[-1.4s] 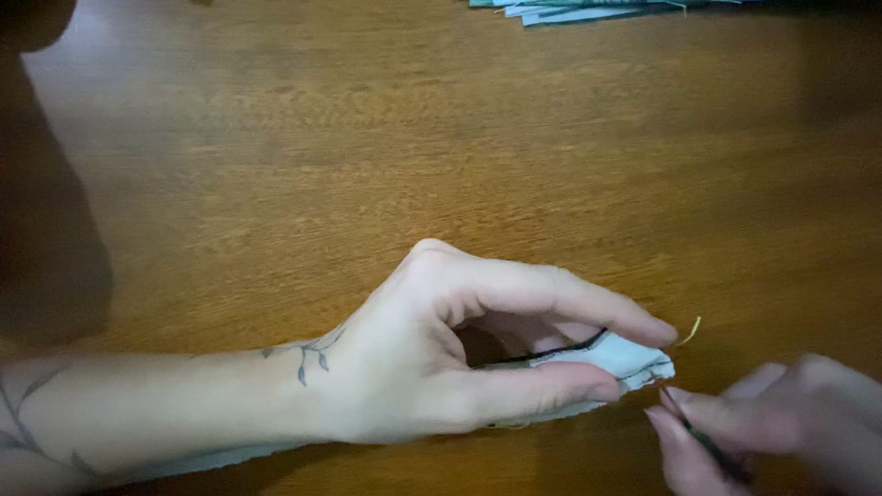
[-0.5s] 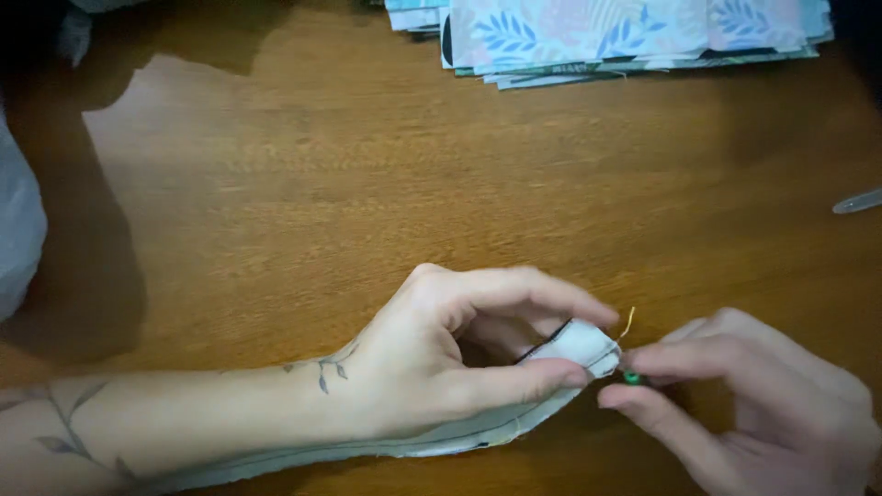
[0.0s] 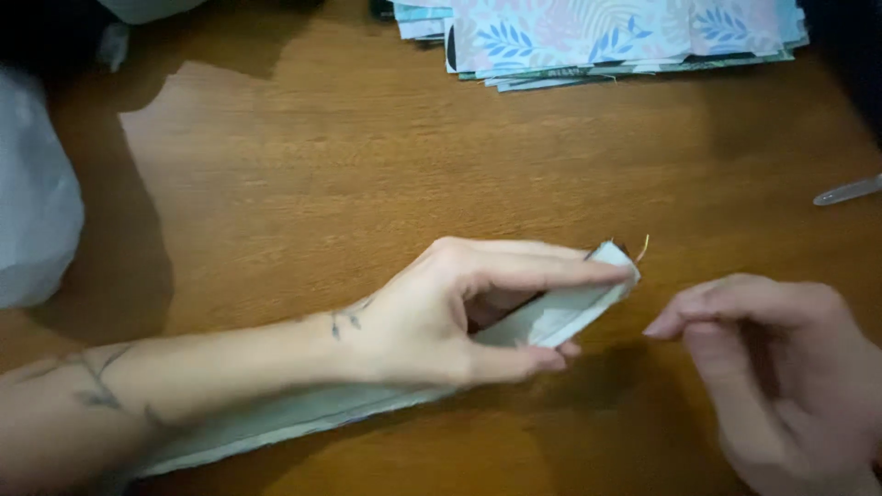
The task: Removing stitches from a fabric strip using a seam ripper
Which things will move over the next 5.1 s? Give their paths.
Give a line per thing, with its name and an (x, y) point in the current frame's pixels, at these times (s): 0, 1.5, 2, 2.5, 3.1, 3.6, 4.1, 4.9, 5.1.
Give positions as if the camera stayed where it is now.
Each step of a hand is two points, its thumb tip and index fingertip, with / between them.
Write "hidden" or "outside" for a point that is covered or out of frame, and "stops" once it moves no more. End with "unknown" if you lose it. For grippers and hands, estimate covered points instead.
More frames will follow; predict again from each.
white stitched fabric strip: (379, 401) (460, 421) (441, 372) (448, 386) stops
green-handled seam ripper: hidden (529, 340) (516, 355) (514, 364) (514, 357) (511, 351) (510, 347) (517, 320) (519, 324)
left hand: (568, 363)/(622, 275) (402, 444)/(426, 362) (387, 439)/(425, 354) (395, 447)/(430, 362) (398, 441)/(431, 360) (398, 439)/(431, 360) stops
right hand: (705, 323)/(704, 307) (483, 321)/(474, 316) (484, 327)/(470, 325) (475, 339)/(469, 340) (484, 332)/(472, 331) (482, 328)/(472, 331) (479, 326)/(469, 329) (496, 321)/(476, 330) (499, 316)/(477, 330)

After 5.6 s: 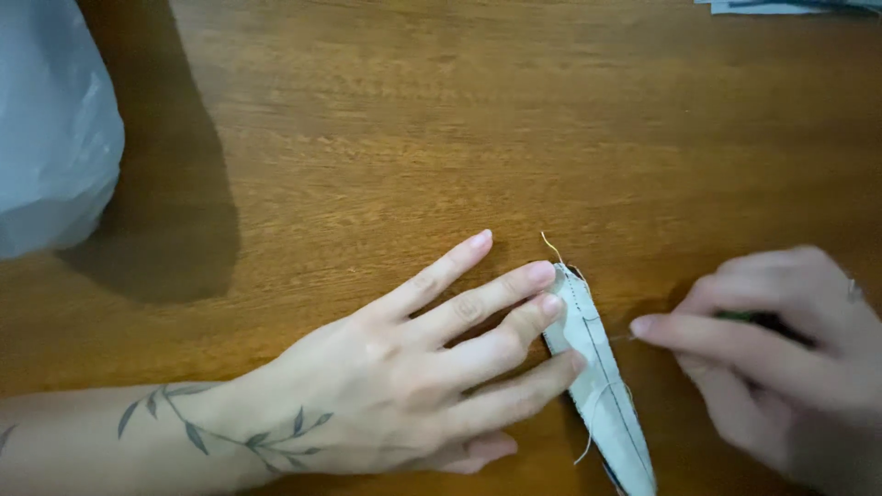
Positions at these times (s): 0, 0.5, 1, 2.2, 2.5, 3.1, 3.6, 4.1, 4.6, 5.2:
white stitched fabric strip: (597, 389) (598, 385) (601, 393) (610, 410) stops
green-handled seam ripper: (730, 317) (703, 329) (706, 327) (723, 366) (727, 361) (734, 359) (715, 359) (711, 361) (709, 359) (739, 379)
left hand: (516, 442)/(579, 359) (515, 439)/(579, 362) (519, 443)/(581, 367) (533, 455)/(589, 373) (526, 449)/(593, 384) (530, 451)/(595, 383) (527, 448)/(597, 384) (532, 447)/(600, 382) (524, 447)/(596, 385) (531, 441)/(594, 380)
right hand: (671, 320)/(640, 323) (650, 321)/(620, 325) (653, 319)/(618, 336) (657, 357)/(641, 366) (657, 353)/(638, 358) (659, 349)/(640, 356) (647, 353)/(630, 357) (669, 358)/(634, 367) (654, 355)/(633, 372) (675, 405)/(652, 429)

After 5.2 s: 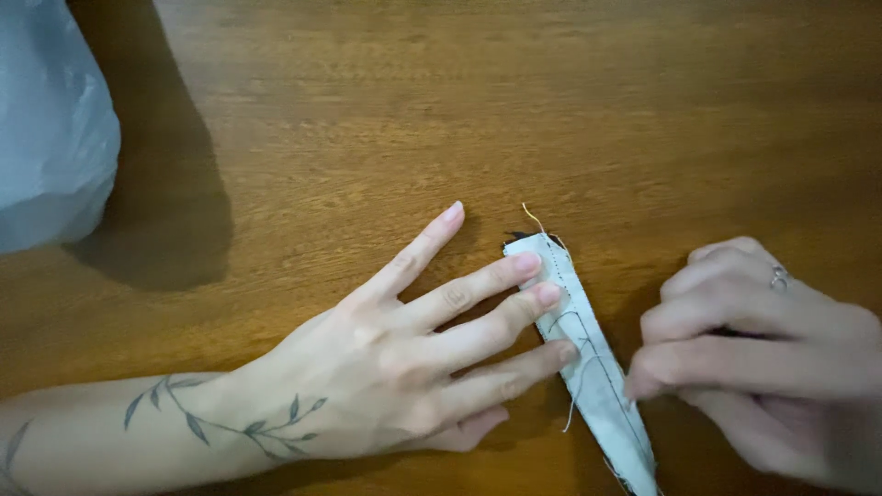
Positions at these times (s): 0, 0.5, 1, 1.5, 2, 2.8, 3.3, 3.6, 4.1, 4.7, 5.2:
white stitched fabric strip: (590, 372) (594, 375) (596, 411) (602, 417) (603, 413) (569, 359) (561, 345) stops
green-handled seam ripper: (717, 336) (702, 353) (585, 344) (631, 363) (605, 347) (682, 301) (611, 333) (603, 330) (598, 326) (596, 325) (591, 323)
left hand: (515, 410)/(572, 345) (500, 423)/(565, 352) (498, 427)/(575, 379) (497, 427)/(584, 379) (497, 424)/(577, 379) (522, 463)/(551, 355) (512, 444)/(555, 358) (510, 435)/(554, 355) stops
right hand: (653, 366)/(634, 392) (634, 338)/(619, 313) (611, 304)/(595, 332) (610, 326)/(590, 318) (630, 290)/(607, 329) (700, 297)/(666, 253) (635, 337)/(608, 323) (633, 333)/(607, 321) (623, 325)/(596, 315) (627, 328)/(596, 312) (612, 322)/(587, 313)

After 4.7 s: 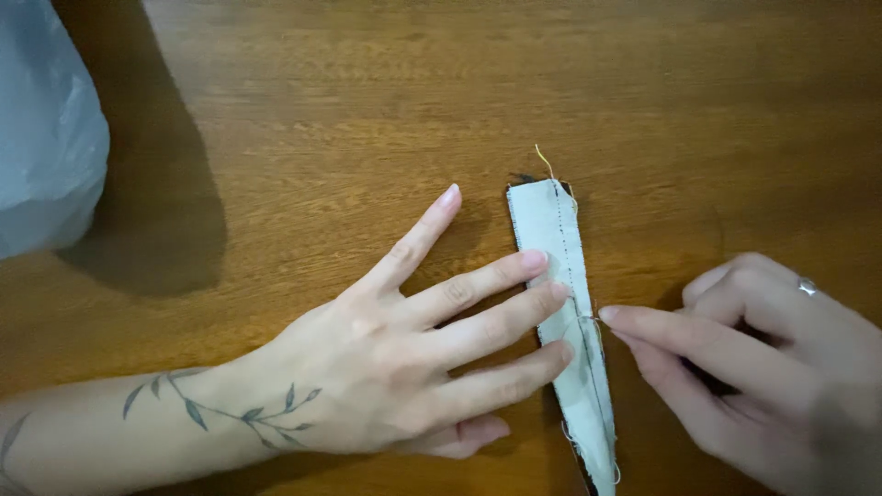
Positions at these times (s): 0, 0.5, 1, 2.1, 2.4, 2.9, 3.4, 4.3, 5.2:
green-handled seam ripper: (606, 321) (601, 320) (604, 319) (616, 336) (611, 333) (610, 335) (692, 362) (624, 363) (613, 358)
left hand: (516, 422)/(560, 351) (515, 426)/(562, 349) (515, 423)/(564, 352) (516, 415)/(558, 362) (516, 421)/(564, 356) (516, 421)/(566, 353) (513, 425)/(567, 359) (509, 434)/(602, 383) (506, 436)/(604, 383)
right hand: (637, 325)/(607, 308) (622, 319)/(598, 310) (630, 316)/(606, 307) (638, 320)/(616, 323) (649, 321)/(619, 323) (635, 326)/(614, 323) (657, 355)/(603, 383) (635, 347)/(634, 357) (630, 349)/(613, 343)

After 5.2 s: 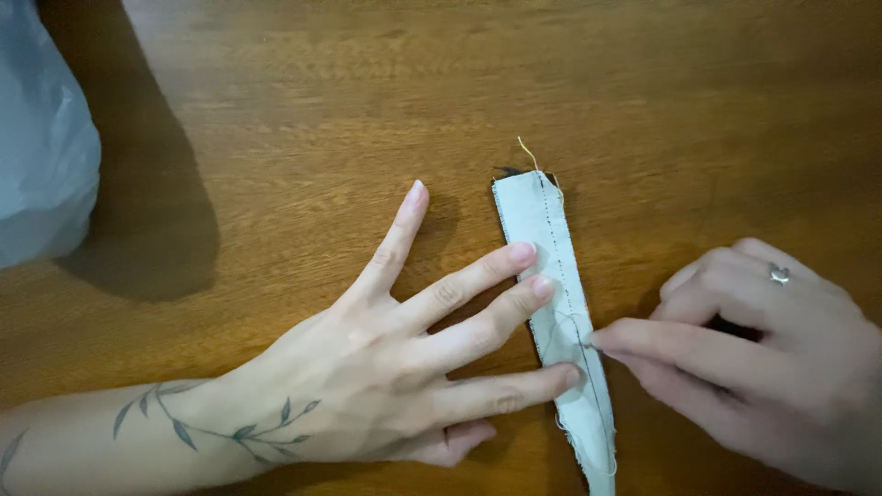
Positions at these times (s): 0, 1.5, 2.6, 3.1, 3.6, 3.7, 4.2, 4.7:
green-handled seam ripper: (601, 349) (660, 385) (671, 388) (615, 375) (616, 371) (614, 370) (602, 368) (708, 367)
left hand: (497, 432)/(589, 373) (486, 438)/(563, 370) (494, 428)/(578, 389) stops
right hand: (618, 339)/(600, 334) (608, 358)/(589, 349) (621, 359)/(607, 352) (618, 369)/(605, 347) (626, 370)/(618, 361) (626, 370)/(616, 364) (617, 372)/(601, 358) (626, 381)/(613, 395)

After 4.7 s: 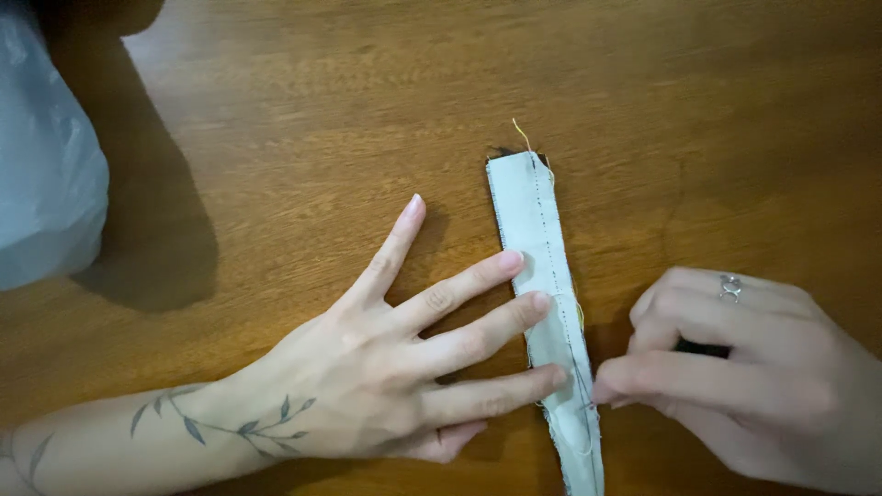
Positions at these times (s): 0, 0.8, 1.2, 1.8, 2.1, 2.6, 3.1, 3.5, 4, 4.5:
white stitched fabric strip: (555, 331) (548, 357) (556, 384) (549, 385) (552, 392) (553, 375) (556, 369) (556, 372) (536, 369) (548, 369)
green-handled seam ripper: (696, 349) (782, 245) hidden hidden hidden hidden hidden (785, 238) stops
left hand: (490, 424)/(567, 378) (575, 473)/(538, 314) (581, 475)/(552, 309) outside/(561, 281) outside/(560, 279) outside/(567, 281) outside/(577, 286) outside/(579, 284) outside/(538, 261) outside/(549, 257)
right hand: (616, 368)/(603, 382) (734, 236)/(751, 224) (599, 287)/(622, 284) (727, 233)/(646, 233) (614, 246)/(619, 267) (684, 210)/(600, 225) (663, 168)/(623, 198) (795, 40)/(758, 72) (871, 88)/(858, 80) (779, 187)/(843, 93)

